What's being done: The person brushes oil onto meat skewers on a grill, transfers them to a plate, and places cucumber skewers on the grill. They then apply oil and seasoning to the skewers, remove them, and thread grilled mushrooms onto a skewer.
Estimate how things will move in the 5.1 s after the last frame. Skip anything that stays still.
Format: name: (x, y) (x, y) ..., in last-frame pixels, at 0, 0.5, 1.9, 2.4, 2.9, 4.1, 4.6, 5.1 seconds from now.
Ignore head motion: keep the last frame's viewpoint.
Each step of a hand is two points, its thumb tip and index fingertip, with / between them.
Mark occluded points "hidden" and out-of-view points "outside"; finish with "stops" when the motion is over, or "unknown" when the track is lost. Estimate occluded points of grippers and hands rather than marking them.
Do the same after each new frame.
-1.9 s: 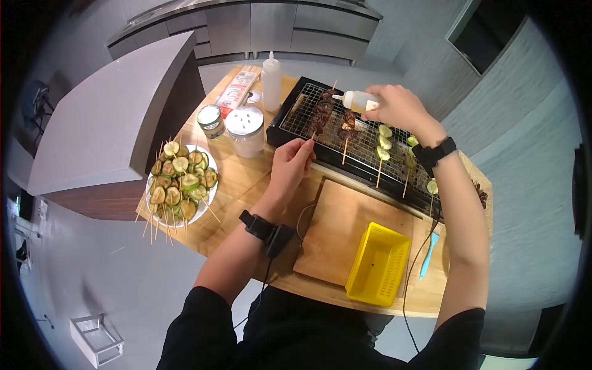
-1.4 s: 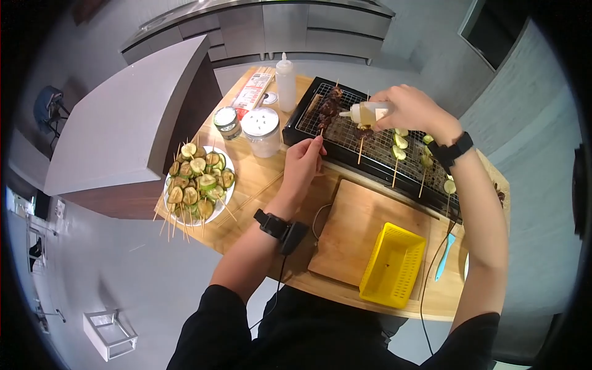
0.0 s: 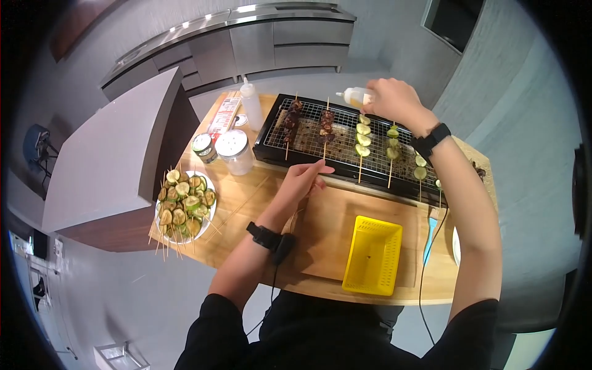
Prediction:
oil squeeze bottle: (366, 98) (372, 126) (369, 112) (369, 114) (364, 120) (404, 126) (403, 153) (396, 121)
left hand: (323, 161)/(332, 172) (324, 155)/(331, 166) (322, 154)/(325, 168) (322, 155)/(328, 170) (323, 156)/(326, 172) (360, 178)/(360, 190) (365, 171)/(368, 184) (365, 172)/(365, 186)
right hand: (366, 111)/(371, 93) (372, 140)/(372, 120) (368, 124)/(371, 105) (370, 129)/(371, 111) (365, 133)/(366, 115) (402, 139)/(407, 126) (404, 165)/(404, 149) (394, 133)/(399, 120)

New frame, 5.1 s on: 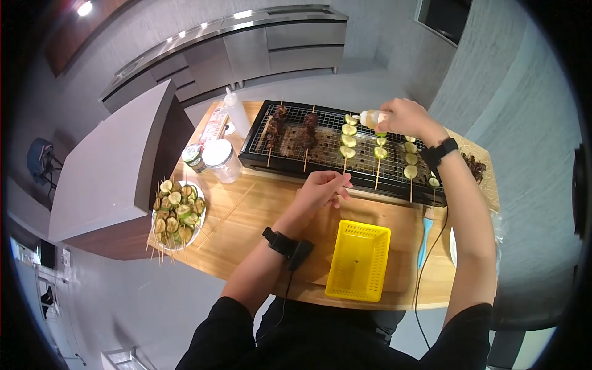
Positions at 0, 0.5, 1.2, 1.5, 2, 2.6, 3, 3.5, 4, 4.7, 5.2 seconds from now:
oil squeeze bottle: (381, 119) (390, 140) (394, 140) (395, 140) (387, 147) (383, 122) (383, 154) (388, 139) (402, 124) (416, 137) (428, 151)
left hand: (348, 175)/(349, 189) (349, 174)/(348, 188) (344, 173)/(345, 187) (343, 173)/(347, 189) (344, 175)/(349, 190) (347, 176)/(348, 192) (346, 176)/(348, 190) (346, 177)/(347, 191) (351, 190)/(336, 213) (384, 188)/(377, 190) (391, 176)/(390, 177)
right hand: (379, 131)/(385, 118) (390, 152)/(391, 138) (392, 150)/(400, 140) (395, 152)/(402, 139) (387, 161)/(392, 142) (384, 133)/(389, 118) (385, 163)/(387, 151) (389, 149)/(392, 137) (403, 134)/(409, 120) (418, 146)/(422, 133) (429, 163)/(433, 150)

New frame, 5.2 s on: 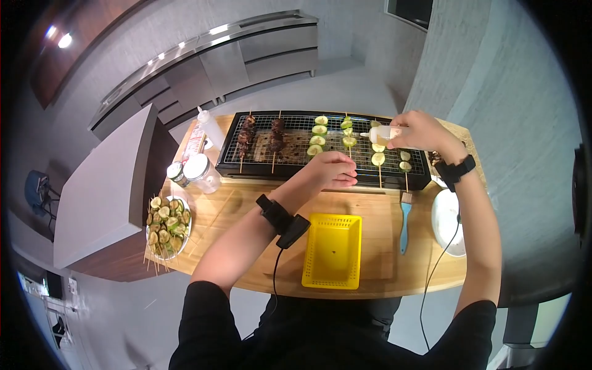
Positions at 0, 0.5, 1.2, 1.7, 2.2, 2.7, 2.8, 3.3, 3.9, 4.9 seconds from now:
oil squeeze bottle: (390, 135) (400, 139) (403, 147) (385, 129) (380, 126) (406, 154) (414, 153) (411, 127) (414, 130) (421, 160)
left hand: (353, 165)/(354, 167) (356, 172)/(357, 170) (353, 185)/(355, 186) (356, 188)/(355, 190) (354, 195)/(353, 198) (379, 196)/(379, 197) (381, 194)/(383, 193) (382, 178)/(386, 179) (385, 174)/(386, 172) (386, 181)/(388, 179)
right hand: (392, 147)/(396, 133) (401, 152)/(405, 138) (404, 160)/(407, 146) (387, 142)/(390, 126) (382, 136)/(386, 122) (410, 164)/(410, 153) (417, 164)/(417, 153) (414, 139)/(417, 126) (416, 139)/(420, 128) (425, 175)/(425, 157)

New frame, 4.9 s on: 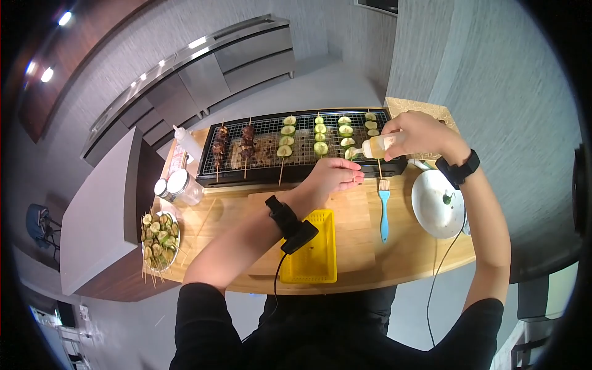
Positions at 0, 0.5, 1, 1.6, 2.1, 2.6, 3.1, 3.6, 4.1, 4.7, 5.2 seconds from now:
oil squeeze bottle: (387, 144) (374, 118) (380, 128) (395, 135) (407, 134) (400, 111) (419, 132) (421, 132) (407, 138) (415, 144) (389, 104)
left hand: (355, 171)/(358, 169) (359, 178)/(365, 176) (359, 185)/(368, 184) (365, 184)/(371, 183) (389, 183)/(394, 183) (386, 168)/(391, 169) (385, 163)/(388, 162) (385, 165)/(388, 162) (390, 173)/(393, 173) (394, 179)/(395, 180) (353, 190)/(363, 192)
right hand: (393, 159)/(392, 141) (379, 131)/(380, 116) (385, 139)/(386, 125) (401, 146)/(402, 132) (410, 143)/(413, 132) (402, 122)/(406, 110) (422, 142)/(425, 134) (424, 144)/(425, 132) (411, 148)/(412, 137) (417, 151)/(418, 141) (390, 111)/(394, 103)

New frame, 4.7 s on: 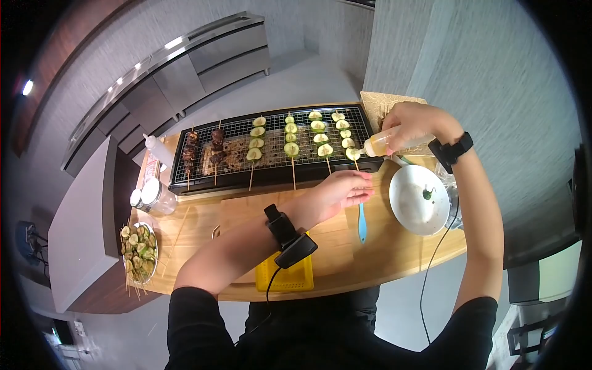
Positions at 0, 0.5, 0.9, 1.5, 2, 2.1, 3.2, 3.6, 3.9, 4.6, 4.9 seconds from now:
oil squeeze bottle: (390, 142) (362, 99) (279, 103) (142, 158) (150, 164) (150, 165) (151, 172) stops
seasoning shaker jar with metal lid: (159, 197) (159, 197) (159, 197) (159, 197) (159, 197) (159, 197) (137, 190) (165, 167) (175, 163) (182, 139) (180, 140)
left hand: (370, 179)/(371, 180) (324, 194)/(335, 196) (196, 191)/(199, 196) (178, 190)/(184, 207) (171, 191)/(178, 204) (170, 191)/(178, 204) (131, 208)/(116, 200) (169, 188)/(148, 163) (172, 186)/(167, 168) (185, 181)/(196, 194) (188, 180)/(198, 190)
right hand: (393, 148)/(394, 138) (363, 107)/(369, 98) (275, 96)/(278, 85) (139, 161)/(141, 142) (150, 175)/(150, 159) (150, 176)/(150, 161) (139, 202)/(133, 163) (162, 184)/(160, 143) (168, 190)/(163, 149) (190, 157)/(183, 125) (187, 156)/(181, 127)

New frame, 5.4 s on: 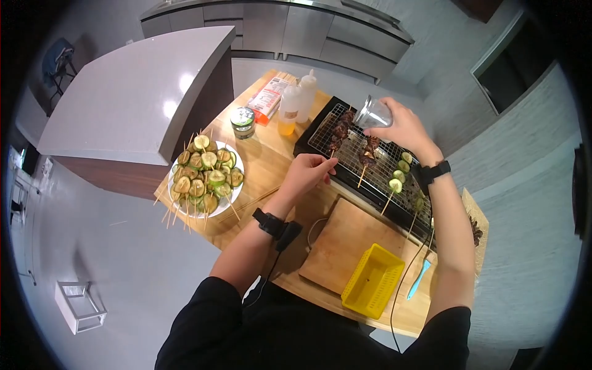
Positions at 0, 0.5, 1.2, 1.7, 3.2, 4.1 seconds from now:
seasoning shaker jar with metal lid: (374, 114) (370, 134) (379, 140) (370, 136) (415, 149) (401, 135)
left hand: (336, 159)/(332, 173) (333, 157)/(331, 172) (333, 157)/(332, 174) (332, 157)/(331, 175) (356, 187)/(351, 200) (367, 182)/(361, 196)
right hand: (369, 130)/(381, 104) (365, 158)/(374, 122) (372, 163)/(384, 129) (364, 158)/(376, 123) (408, 169)/(422, 141) (394, 153)/(408, 129)

